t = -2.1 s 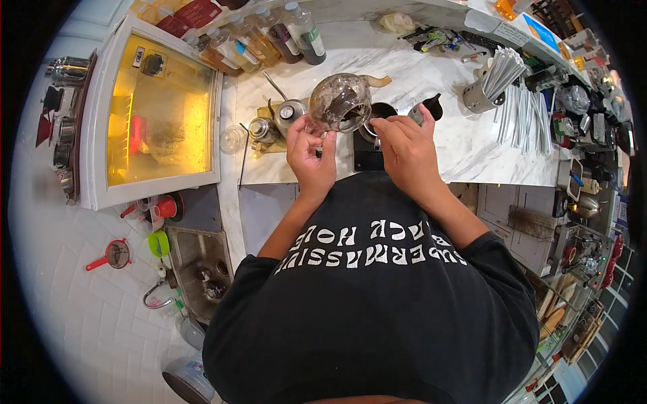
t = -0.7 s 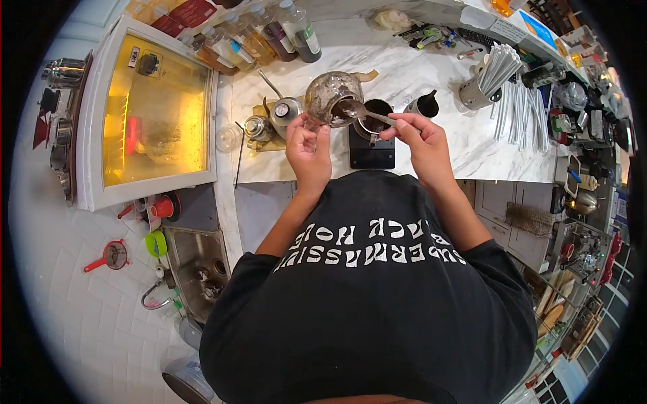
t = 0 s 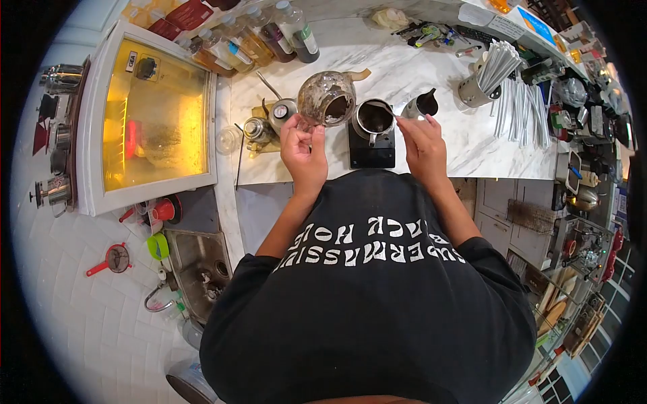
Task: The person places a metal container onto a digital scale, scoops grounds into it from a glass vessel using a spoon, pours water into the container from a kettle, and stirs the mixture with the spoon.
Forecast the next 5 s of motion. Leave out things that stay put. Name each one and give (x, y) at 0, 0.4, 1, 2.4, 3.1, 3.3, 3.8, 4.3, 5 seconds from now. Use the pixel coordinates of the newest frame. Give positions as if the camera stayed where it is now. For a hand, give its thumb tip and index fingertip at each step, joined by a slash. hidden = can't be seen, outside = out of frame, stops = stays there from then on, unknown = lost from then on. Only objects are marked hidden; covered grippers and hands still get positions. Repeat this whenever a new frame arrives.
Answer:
glass teapot with coffee grounds: (328, 98) (324, 99) (335, 101) (330, 93) (325, 90) (320, 87) (326, 98) (343, 101) (364, 93)
metal spoon: (389, 114) (400, 108) (359, 123) (360, 115) (397, 118) (398, 116) (407, 101) (366, 114) (388, 107)
left hand: (320, 128)/(313, 139) (318, 130)/(310, 139) (326, 132)/(316, 141) (323, 124)/(315, 135) (320, 121)/(313, 132) (319, 119)/(312, 130) (327, 131)/(322, 143) (336, 136)/(329, 144) (347, 127)/(343, 135)
right hand: (403, 131)/(397, 118) (421, 126)/(415, 114) (376, 136)/(367, 123) (379, 121)/(368, 117) (417, 130)/(412, 121) (415, 128)/(409, 120) (432, 114)/(429, 105) (389, 128)/(383, 119) (407, 126)/(401, 114)

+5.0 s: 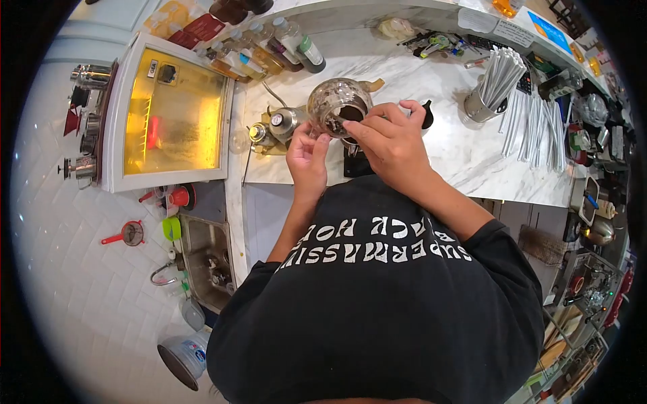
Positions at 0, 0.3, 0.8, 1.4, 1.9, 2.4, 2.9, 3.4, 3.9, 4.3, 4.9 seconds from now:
glass teapot with coffee grounds: (339, 106) (332, 108) (320, 112) (323, 112) (324, 111) (321, 109) (327, 111) (324, 109) (314, 109) stops
metal spoon: (341, 120) (342, 117) (332, 129) (338, 117) (336, 127) (341, 125) (346, 132) (354, 116) (376, 118) (373, 125) (347, 101)
left hand: (320, 137)/(316, 145) (320, 137)/(314, 147) (312, 142)/(306, 152) (316, 141)/(311, 152) (317, 141)/(311, 150) (316, 142)/(309, 150) (321, 143)/(314, 149) (319, 137)/(313, 148) (309, 135)/(306, 146) stops
right hand: (363, 139)/(352, 127) (365, 134)/(355, 126) (357, 140)/(346, 131) (358, 131)/(348, 122) (362, 140)/(350, 131) (362, 137)/(353, 127) (359, 131)/(352, 133) (371, 115)/(364, 116) (397, 121)/(390, 119) (394, 131)/(392, 127) (372, 110)/(368, 103)

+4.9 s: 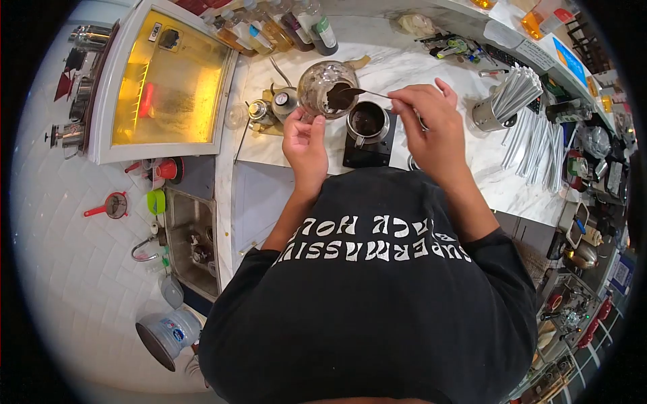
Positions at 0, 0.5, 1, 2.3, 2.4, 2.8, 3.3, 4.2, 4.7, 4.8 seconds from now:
glass teapot with coffee grounds: (329, 89) (328, 90) (338, 90) (328, 92) (332, 94) (334, 97) (336, 98) (318, 97) (334, 99) (339, 99)
metal spoon: (372, 93) (354, 108) (361, 103) (371, 110) (364, 111) (358, 115) (357, 117) (385, 124) (377, 117) (369, 116)
left hand: (321, 119)/(314, 129) (320, 124)/(313, 133) (328, 122)/(318, 129) (321, 124)/(314, 134) (322, 125)/(314, 135) (324, 128)/(317, 136) (327, 128)/(320, 136) (314, 127)/(308, 137) (326, 128)/(317, 137) (329, 129)/(319, 137)
right hand: (396, 106)/(394, 99) (372, 118)/(368, 112) (377, 101)/(367, 105) (392, 134)/(390, 125) (383, 132)/(380, 123) (376, 130)/(369, 122) (377, 128)/(370, 120) (404, 135)/(398, 127) (400, 133)/(395, 125) (391, 132)/(384, 122)

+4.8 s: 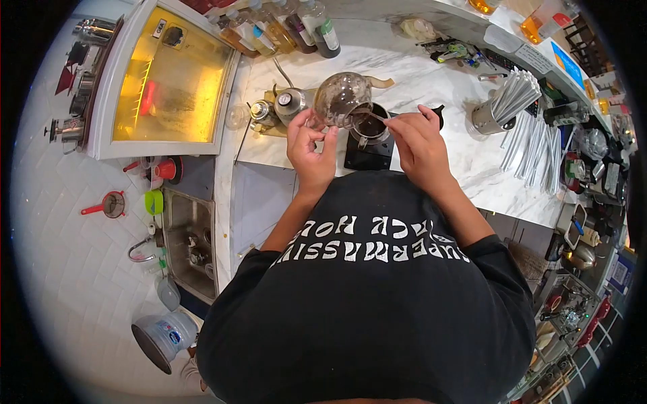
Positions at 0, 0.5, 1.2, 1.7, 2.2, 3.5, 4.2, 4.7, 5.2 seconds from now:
glass teapot with coffee grounds: (344, 99) (344, 102) (346, 103) (338, 99) (331, 97) (339, 98) (350, 88) (338, 76) (351, 71)
metal spoon: (374, 115) (371, 116) (368, 119) (393, 115) (394, 124) (360, 116) (379, 107) (389, 133) (400, 94)
left hand: (333, 129)/(323, 136) (334, 132)/(324, 138) (336, 132)/(326, 139) (329, 126)/(321, 134) (323, 125)/(316, 133) (330, 129)/(321, 136) (339, 117)/(329, 123) (329, 101)/(320, 109) (336, 89)/(328, 99)
right hand: (396, 132)/(389, 122) (391, 132)/(382, 122) (386, 119)/(376, 117) (415, 119)/(405, 117) (410, 132)/(406, 124) (380, 132)/(374, 121) (403, 107)/(393, 104) (410, 137)/(407, 124) (423, 102)/(421, 92)

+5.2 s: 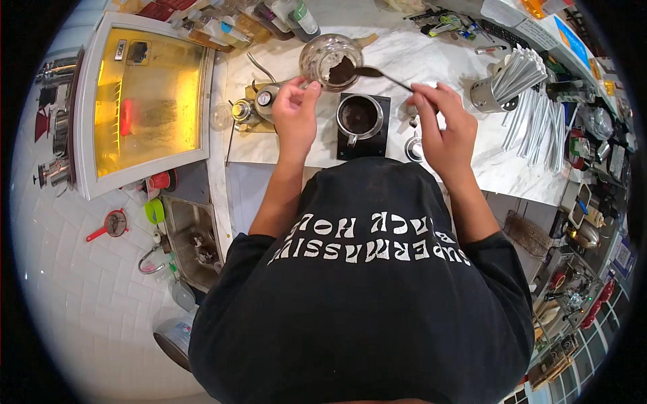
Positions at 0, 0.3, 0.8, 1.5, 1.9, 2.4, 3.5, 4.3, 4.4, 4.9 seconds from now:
glass teapot with coffee grounds: (331, 63) (355, 52) (365, 53) (362, 57) stops
metal spoon: (390, 79) (372, 61) (365, 43) stops
steel gooseneck kettle with thermometer: (269, 102) (269, 102) (269, 102) (269, 102) (269, 102) (269, 102) (294, 174) (429, 203) (431, 202) (421, 209)
left hand: (315, 85)/(309, 97) (334, 63)/(327, 72) (350, 54)/(345, 62) (324, 65)/(320, 69) (278, 145)/(281, 140) (229, 163)/(233, 161) (255, 156)/(258, 153) (321, 125)/(319, 125) (320, 127)/(318, 126) (337, 144)/(339, 137)
right hand: (416, 100)/(413, 89) (378, 61)/(379, 50) (437, 61)/(440, 51) (436, 85)/(440, 72) (427, 113)/(431, 96) (261, 153)/(269, 128) (317, 208)/(329, 208) (451, 228)/(473, 221) (450, 225)/(471, 217) (436, 229)/(456, 223)

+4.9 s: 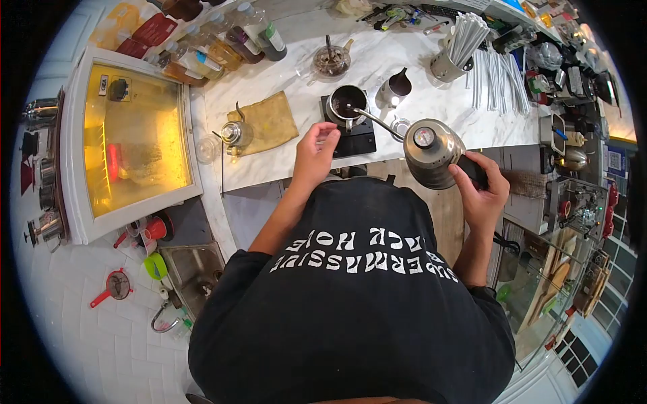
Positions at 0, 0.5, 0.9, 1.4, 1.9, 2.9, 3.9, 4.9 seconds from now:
steel gooseneck kettle with thermometer: (434, 154) (435, 160) (428, 167) (427, 177) (420, 174) (423, 182) (418, 177) (415, 178)
left hand: (336, 132)/(335, 128) (350, 135)/(348, 132) stops
right hand: (452, 168)/(466, 155) (454, 175)/(471, 164) (445, 182)/(462, 172) (443, 192)/(462, 183) (436, 187)/(453, 178) (439, 197)/(457, 191) (433, 192)/(452, 184) (435, 193)/(452, 188)

